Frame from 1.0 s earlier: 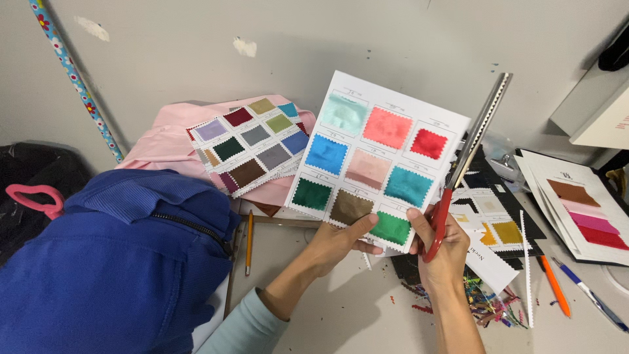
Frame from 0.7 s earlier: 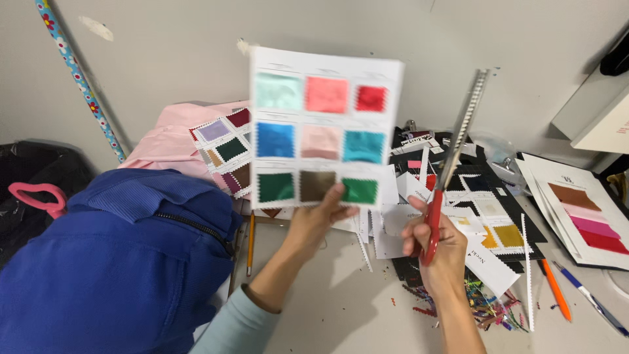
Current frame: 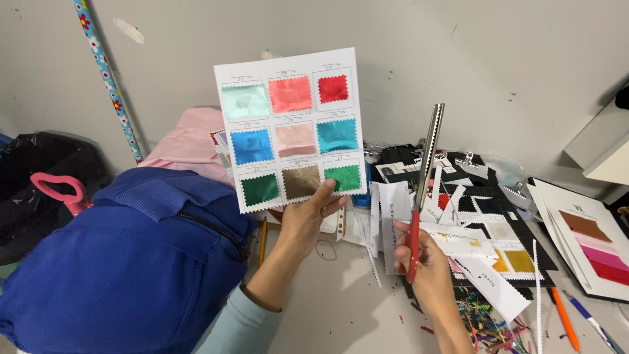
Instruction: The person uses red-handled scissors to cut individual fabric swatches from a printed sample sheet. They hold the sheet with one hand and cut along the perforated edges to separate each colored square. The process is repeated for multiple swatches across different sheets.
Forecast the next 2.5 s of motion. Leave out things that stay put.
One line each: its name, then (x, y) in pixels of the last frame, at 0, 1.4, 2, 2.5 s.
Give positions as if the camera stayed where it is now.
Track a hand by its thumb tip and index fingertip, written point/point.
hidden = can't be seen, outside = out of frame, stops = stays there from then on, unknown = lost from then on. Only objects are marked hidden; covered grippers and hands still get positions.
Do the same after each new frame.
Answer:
white sheet with nine satin swatches: (292, 131) (274, 126) (281, 131) (284, 131)
red-handled pinking scissors: (420, 197) (371, 228) stops
left hand: (334, 180)/(338, 191) (321, 173)/(324, 173) (325, 176)/(337, 182) (326, 176)/(332, 180)
right hand: (396, 244)/(395, 227) (387, 291)/(357, 246) (386, 281)/(357, 246) (381, 252)/(359, 261)

